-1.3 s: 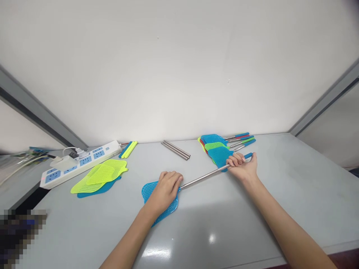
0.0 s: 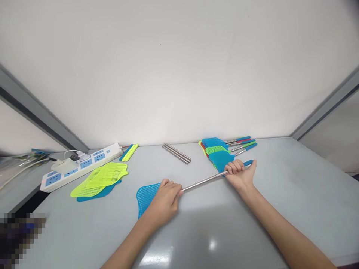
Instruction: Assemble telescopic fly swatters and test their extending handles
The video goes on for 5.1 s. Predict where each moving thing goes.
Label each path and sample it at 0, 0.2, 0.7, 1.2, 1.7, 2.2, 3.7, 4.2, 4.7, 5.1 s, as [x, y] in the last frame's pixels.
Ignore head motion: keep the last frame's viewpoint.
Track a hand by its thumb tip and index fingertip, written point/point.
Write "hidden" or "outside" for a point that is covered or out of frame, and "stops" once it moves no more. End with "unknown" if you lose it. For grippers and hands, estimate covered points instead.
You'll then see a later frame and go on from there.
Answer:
blue telescopic fly swatter: [192, 187] [192, 187] [194, 189] [198, 188] [196, 188] [196, 193] [198, 193] [200, 201] [199, 196] [197, 193]
left hand: [182, 190]/[179, 203] [182, 191]/[179, 203] [182, 192]/[179, 205] [187, 194]/[183, 208] [190, 196]/[187, 203] [190, 198]/[182, 211] [194, 198]/[189, 210] [196, 204]/[185, 216] [196, 200]/[189, 214] [194, 197]/[190, 206]
right hand: [256, 161]/[243, 170] [256, 160]/[243, 171] [256, 161]/[242, 172] [253, 157]/[245, 165] [244, 159]/[241, 164] [239, 160]/[242, 172] [230, 166]/[235, 170] [231, 168]/[234, 175] [228, 166]/[232, 172] [220, 167]/[226, 173]

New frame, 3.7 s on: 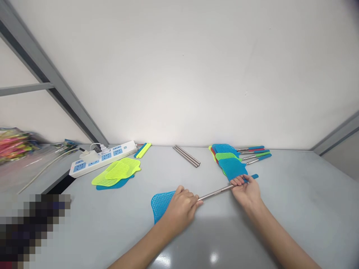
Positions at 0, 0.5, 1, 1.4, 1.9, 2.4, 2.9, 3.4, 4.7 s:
blue telescopic fly swatter: [205, 197] [207, 205] [207, 200] [205, 196] [206, 200] [206, 203] [205, 204] [205, 205] [203, 195]
left hand: [202, 201]/[196, 212] [203, 207]/[192, 216] [203, 202]/[195, 216] [202, 199]/[197, 208] [202, 202]/[197, 214] [202, 203]/[195, 218] [201, 203]/[195, 220] [202, 204]/[196, 220] [202, 198]/[195, 208]
right hand: [241, 173]/[246, 178] [241, 176]/[245, 183] [238, 173]/[242, 180] [230, 174]/[236, 180] [233, 176]/[239, 189] [232, 178]/[237, 193] [228, 181]/[234, 197] [225, 183]/[230, 199] [223, 174]/[225, 182]

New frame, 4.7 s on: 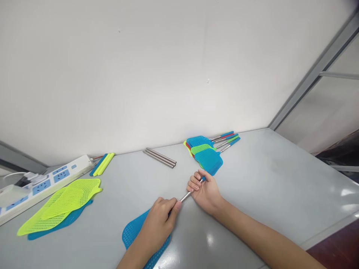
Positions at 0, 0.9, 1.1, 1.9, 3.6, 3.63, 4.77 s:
blue telescopic fly swatter: [182, 200] [176, 197] [174, 195] [167, 190] [170, 195] [170, 195] [176, 201]
left hand: [181, 204]/[175, 218] [175, 202]/[178, 204] [172, 199]/[178, 196] [169, 194]/[176, 194] [166, 191]/[159, 212] [166, 191]/[159, 212] [173, 200]/[168, 219]
right hand: [199, 171]/[202, 180] [199, 171]/[198, 177] [197, 172]/[195, 178] [197, 173]/[191, 177] [186, 187]/[194, 206] [186, 187]/[195, 207] [186, 193]/[196, 220]

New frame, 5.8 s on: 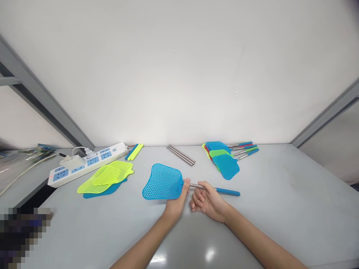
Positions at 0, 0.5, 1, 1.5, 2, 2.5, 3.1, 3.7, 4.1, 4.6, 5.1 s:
blue telescopic fly swatter: [191, 185] [184, 183] [189, 182] [188, 182] [189, 183] [193, 190] [192, 191] [189, 183] [198, 177] [208, 176] [211, 179]
left hand: [189, 181]/[187, 193] [175, 172]/[177, 184] [182, 174]/[181, 187] [183, 174]/[181, 188] [183, 174]/[180, 189] [192, 184]/[189, 203] [191, 185]/[195, 203] [177, 177]/[178, 192] [173, 172]/[173, 184] [179, 179]/[184, 175] [191, 185]/[196, 184]
right hand: [200, 182]/[205, 200] [193, 179]/[198, 197] [198, 176]/[205, 193] [197, 175]/[204, 192] [200, 175]/[204, 193] [202, 182]/[205, 198] [198, 182]/[199, 200] [199, 177]/[204, 192] [206, 174]/[211, 188] [213, 168]/[221, 182] [221, 164]/[222, 180]

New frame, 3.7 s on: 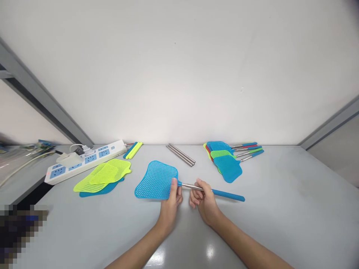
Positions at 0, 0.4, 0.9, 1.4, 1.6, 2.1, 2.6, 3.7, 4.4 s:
blue telescopic fly swatter: [188, 186] [198, 180] [208, 179] [212, 183] [212, 182] [211, 186] [211, 187] [209, 183] [209, 183]
left hand: [175, 179]/[176, 195] [171, 174]/[170, 186] [178, 181]/[183, 177] [189, 189]/[195, 187] [186, 181]/[193, 184] [191, 190]/[191, 185] [190, 191]/[191, 186] [188, 186]/[190, 182] [188, 186]/[189, 182]
right hand: [198, 180]/[203, 197] [206, 177]/[211, 192] [214, 170]/[222, 186] [222, 167]/[223, 183] [221, 167]/[222, 183] [218, 171]/[222, 186] [214, 175]/[219, 189] [208, 171]/[212, 185] [209, 171]/[213, 185]

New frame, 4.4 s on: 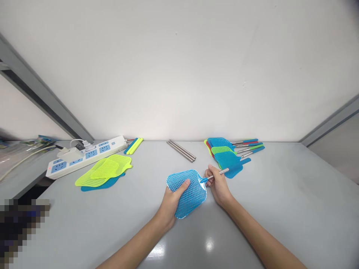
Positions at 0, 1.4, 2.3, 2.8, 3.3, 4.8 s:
blue telescopic fly swatter: [209, 178] [208, 176] [199, 173] [197, 170] [194, 161] [199, 164]
left hand: [189, 181]/[190, 177] [185, 175]/[188, 175] [174, 168]/[176, 168] [169, 165]/[170, 165] [158, 162]/[162, 152] [165, 163]/[165, 163]
right hand: [210, 166]/[214, 179] [208, 166]/[211, 180] [213, 164]/[216, 178] [218, 161]/[220, 173] [220, 159]/[218, 166] [223, 158]/[226, 168]

